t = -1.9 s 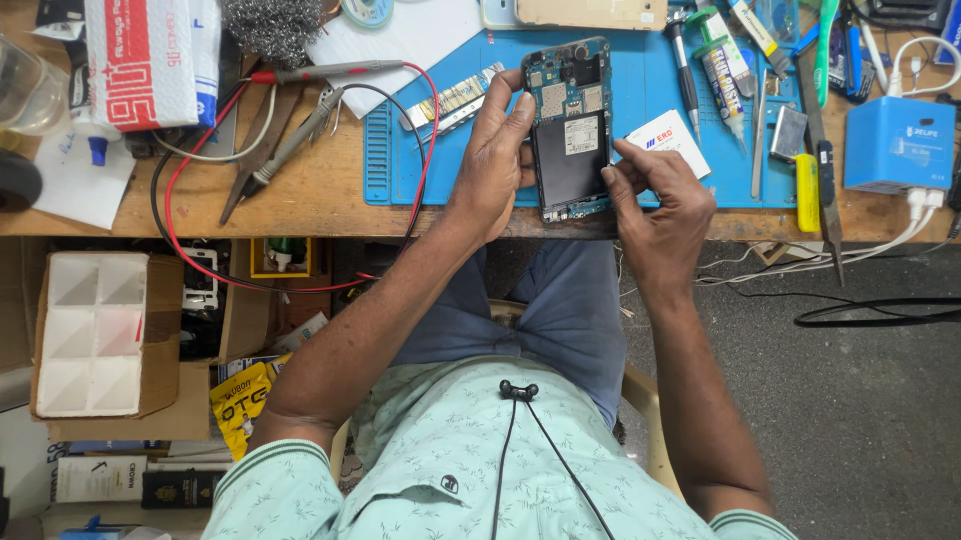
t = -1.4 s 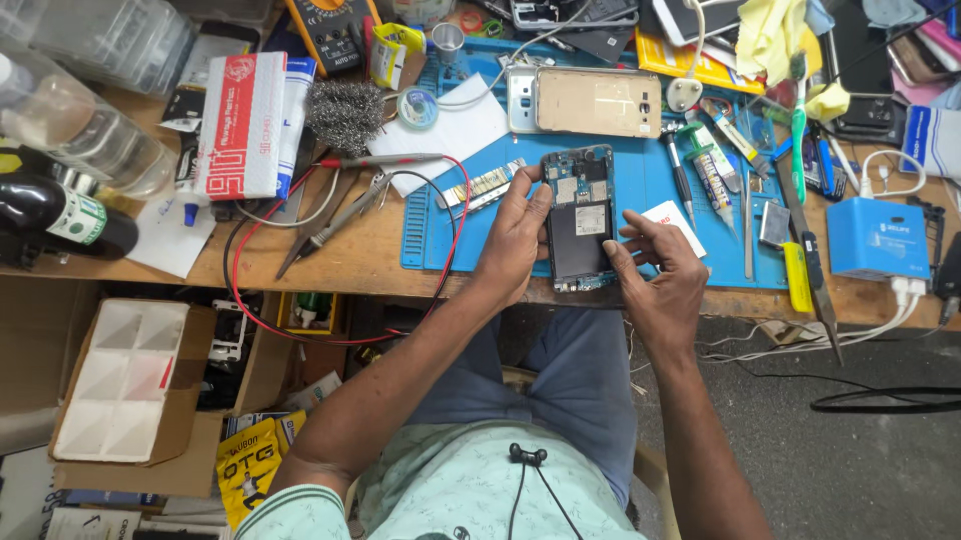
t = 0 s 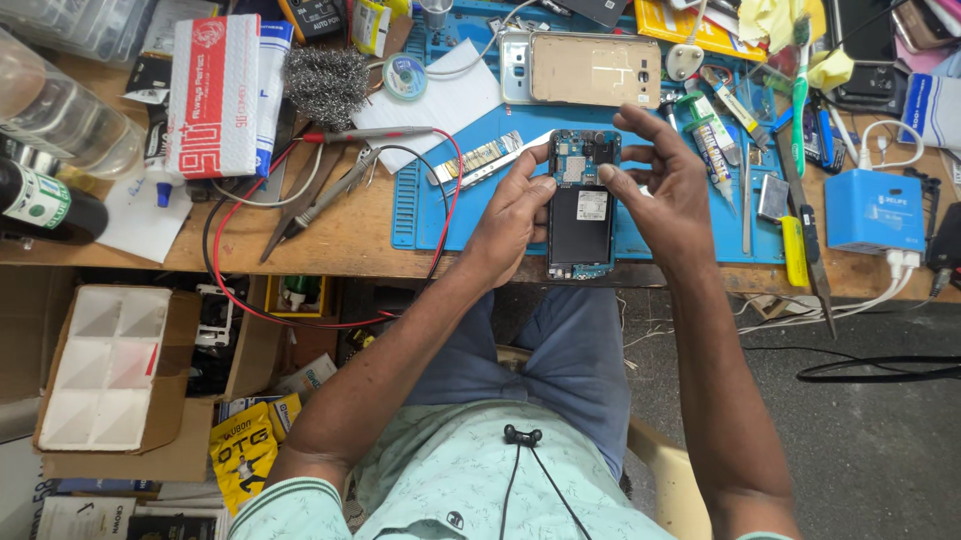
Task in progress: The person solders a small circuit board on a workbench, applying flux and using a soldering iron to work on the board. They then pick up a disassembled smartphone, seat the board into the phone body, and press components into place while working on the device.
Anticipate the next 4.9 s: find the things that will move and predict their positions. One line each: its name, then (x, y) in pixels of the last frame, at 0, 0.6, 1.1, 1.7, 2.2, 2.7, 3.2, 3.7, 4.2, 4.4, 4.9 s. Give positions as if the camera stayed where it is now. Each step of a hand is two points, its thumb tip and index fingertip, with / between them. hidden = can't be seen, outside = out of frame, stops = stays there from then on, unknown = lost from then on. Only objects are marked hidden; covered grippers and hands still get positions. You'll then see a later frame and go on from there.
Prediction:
blue phone circuit board: (586, 160) (583, 162) (586, 163) (587, 161) (601, 153) (725, 182) (735, 184) (626, 155) (593, 162) stops
left hand: (549, 182)/(562, 148) (547, 177)/(561, 149) (549, 177)/(559, 150) (546, 178)/(561, 146) (545, 177)/(560, 150) (544, 188)/(544, 137) (547, 187)/(548, 137) (544, 168)/(562, 142) (540, 162)/(565, 142) (544, 165)/(566, 142) (551, 173)/(567, 147)
right hand: (595, 175)/(622, 111) (613, 187)/(623, 168) (622, 158)/(631, 132) (614, 170)/(632, 136) (639, 163)/(649, 132) (707, 203)/(693, 144) (714, 201)/(707, 144) (654, 173)/(678, 130) (615, 178)/(636, 130) stops

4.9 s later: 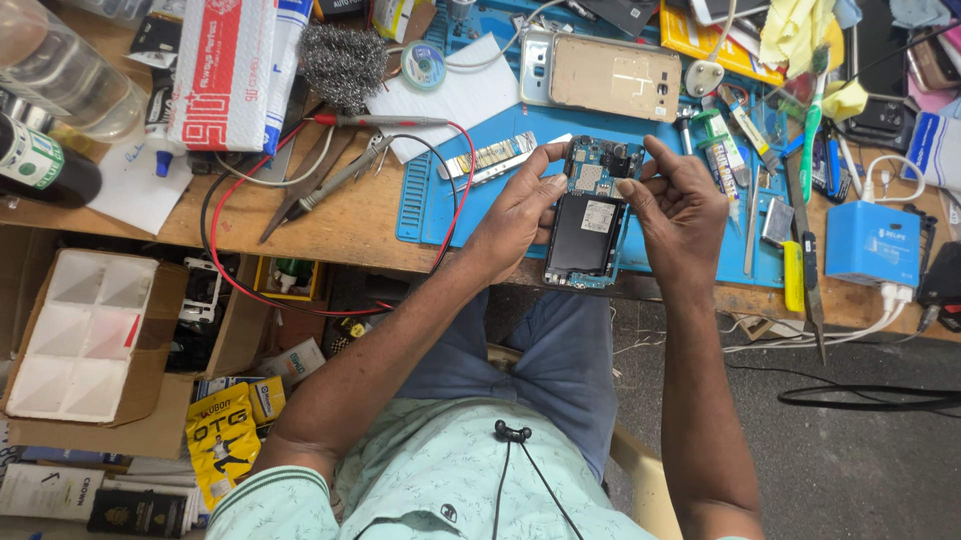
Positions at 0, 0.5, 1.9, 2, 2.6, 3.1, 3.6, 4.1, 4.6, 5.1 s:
disassembled black smartphone body: (589, 214) (587, 213) (578, 226) (579, 227) (578, 228) (580, 227) (576, 229) (574, 231) (574, 249) (583, 230)
blue phone circuit board: (604, 168) (604, 170) (589, 182) (591, 183) (588, 184) (592, 183) (587, 185) (588, 186) (583, 206) (587, 188)
left hand: (561, 178)/(579, 153) (559, 181)/(572, 149) (574, 192)/(572, 165) (564, 187)/(575, 166) (557, 182)/(573, 166) (551, 178)/(575, 170) (558, 182)/(575, 175) (567, 182)/(575, 177) (569, 176)/(567, 202) (566, 186)/(572, 184)
right hand: (619, 187)/(647, 141) (614, 203)/(646, 146) (606, 203)/(609, 176) (607, 203)/(612, 176) (603, 204)/(608, 176) (607, 205)/(613, 177) (604, 207)/(612, 177) (607, 204)/(608, 181) (612, 201)/(605, 202) (616, 228)/(613, 214)

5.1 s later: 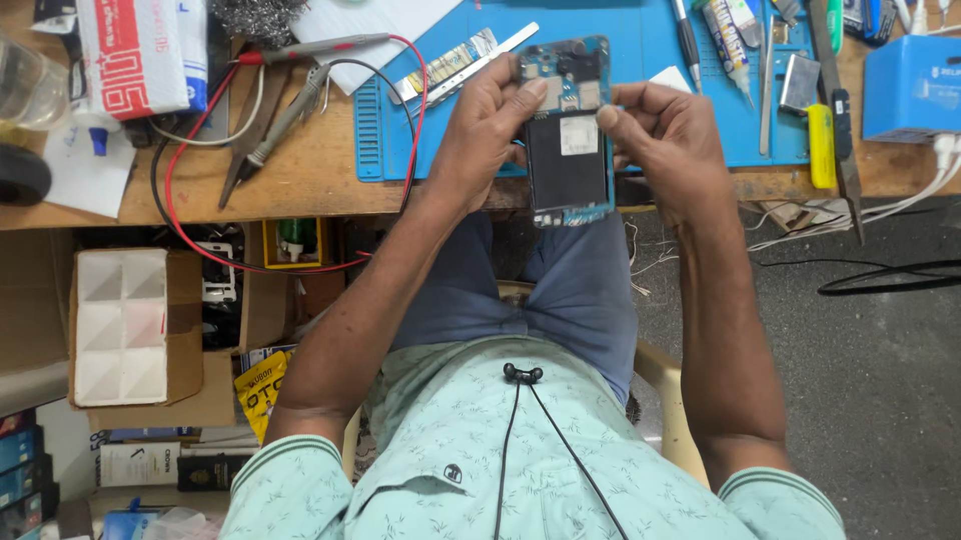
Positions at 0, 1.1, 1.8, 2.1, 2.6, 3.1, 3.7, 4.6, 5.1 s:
disassembled black smartphone body: (568, 133) (527, 139) (537, 184) (537, 192) (537, 195) stops
blue phone circuit board: (565, 83) (469, 133) (496, 221) (500, 227) (504, 232) stops
left hand: (537, 83)/(547, 80) (446, 70)/(512, 100) (584, 110)/(570, 149) (585, 111)/(558, 143) (581, 115)/(550, 143) (583, 114)/(551, 142) (584, 118)/(553, 146) stops
right hand: (604, 124)/(601, 109) (621, 127)/(617, 93) (619, 127)/(606, 104) (605, 146)/(601, 122) stops

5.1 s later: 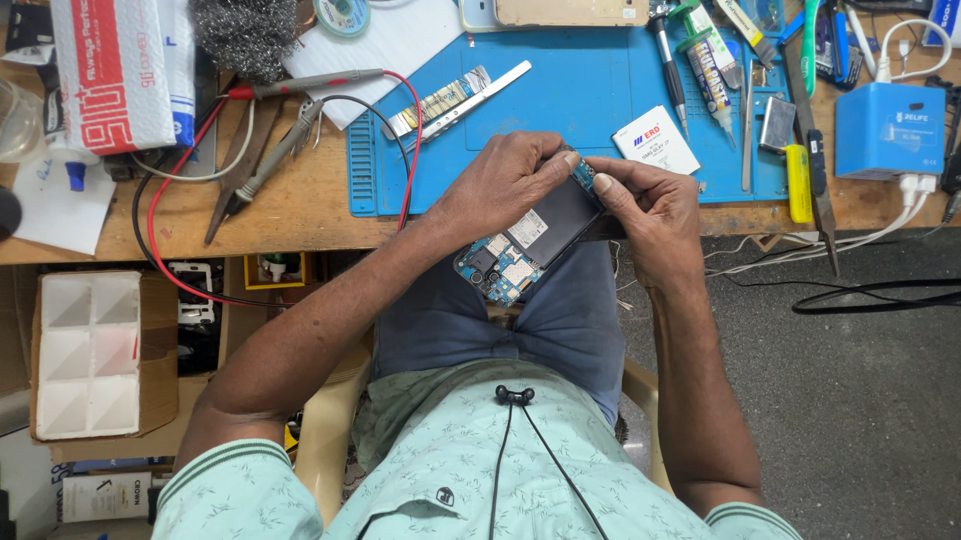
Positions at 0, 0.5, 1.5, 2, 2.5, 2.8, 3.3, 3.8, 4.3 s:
left hand: (577, 155)/(542, 183) (574, 156)/(540, 181) (570, 155)/(534, 181) (565, 150)/(550, 176) (568, 153)/(535, 179) (569, 154)/(543, 181) (571, 158)/(538, 185) (553, 171)/(555, 173) (565, 172)/(544, 192)

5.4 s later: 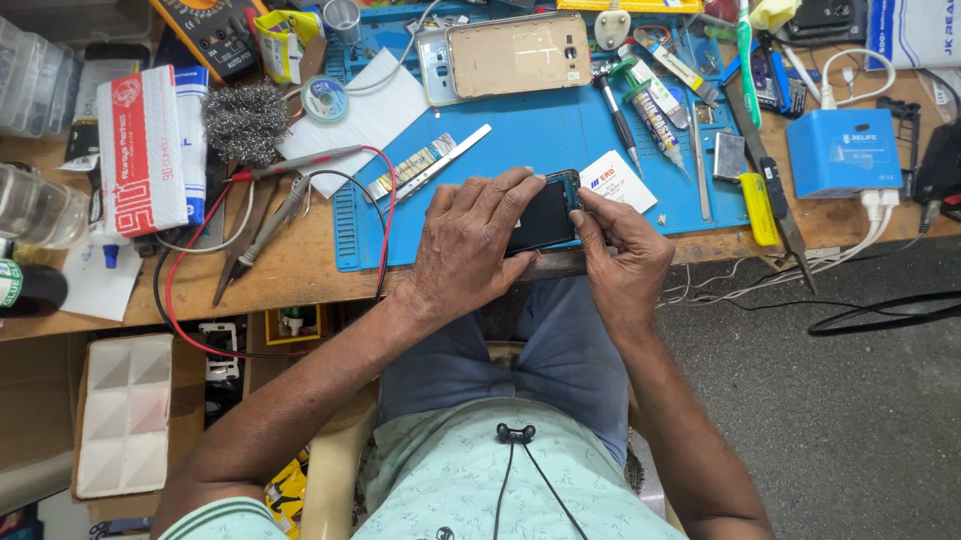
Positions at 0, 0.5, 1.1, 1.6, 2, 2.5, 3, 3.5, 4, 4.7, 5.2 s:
left hand: (532, 263)/(537, 177) (529, 264)/(539, 185) (530, 267)/(544, 186) (532, 267)/(544, 184) (533, 265)/(544, 182) (532, 264)/(542, 177) (530, 263)/(542, 176) (525, 262)/(535, 172) (516, 266)/(526, 179) (478, 268)/(462, 175) (495, 254)/(491, 175)
right hand: (576, 216)/(585, 191) (581, 213)/(588, 191) (577, 200)/(576, 186) (577, 195)/(576, 190) (585, 192)/(580, 186) (584, 189)/(579, 181) (581, 187)/(578, 181) (587, 197)/(583, 174) (574, 225)/(559, 192) (567, 209)/(533, 179) (594, 214)/(584, 185)

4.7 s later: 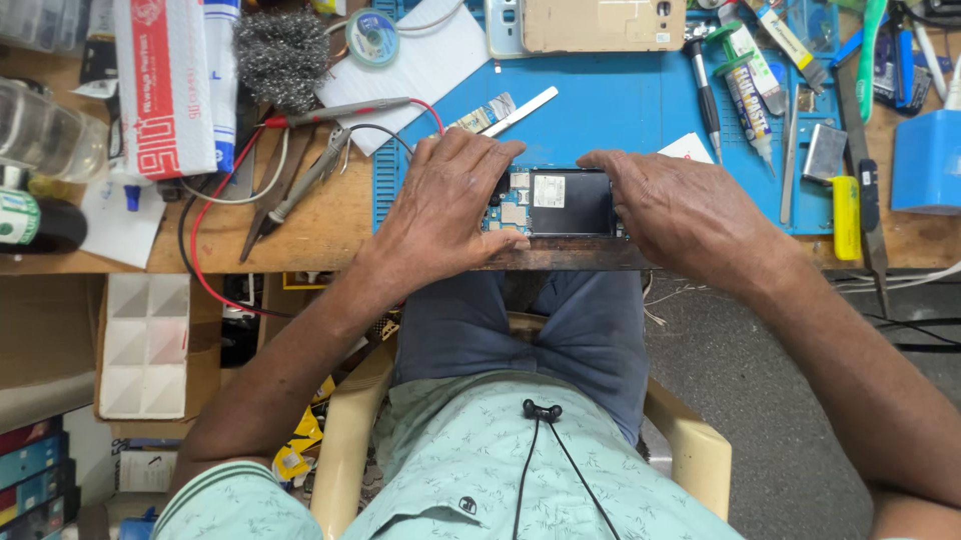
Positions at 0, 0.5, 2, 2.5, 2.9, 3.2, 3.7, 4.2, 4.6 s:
left hand: (521, 248)/(518, 145) (543, 238)/(552, 149) (568, 200)/(610, 178) (570, 225)/(608, 193) (565, 197)/(614, 177) (559, 188)/(611, 167) (568, 233)/(596, 170) (557, 252)/(586, 177) (558, 254)/(600, 195)
right hand: (628, 195)/(595, 157) (657, 203)/(651, 170) (631, 247)/(620, 206) (637, 243)/(621, 208) (637, 245)/(619, 212) (633, 245)/(620, 211) (634, 249)/(620, 210) (637, 253)/(617, 217) (654, 251)/(627, 211)

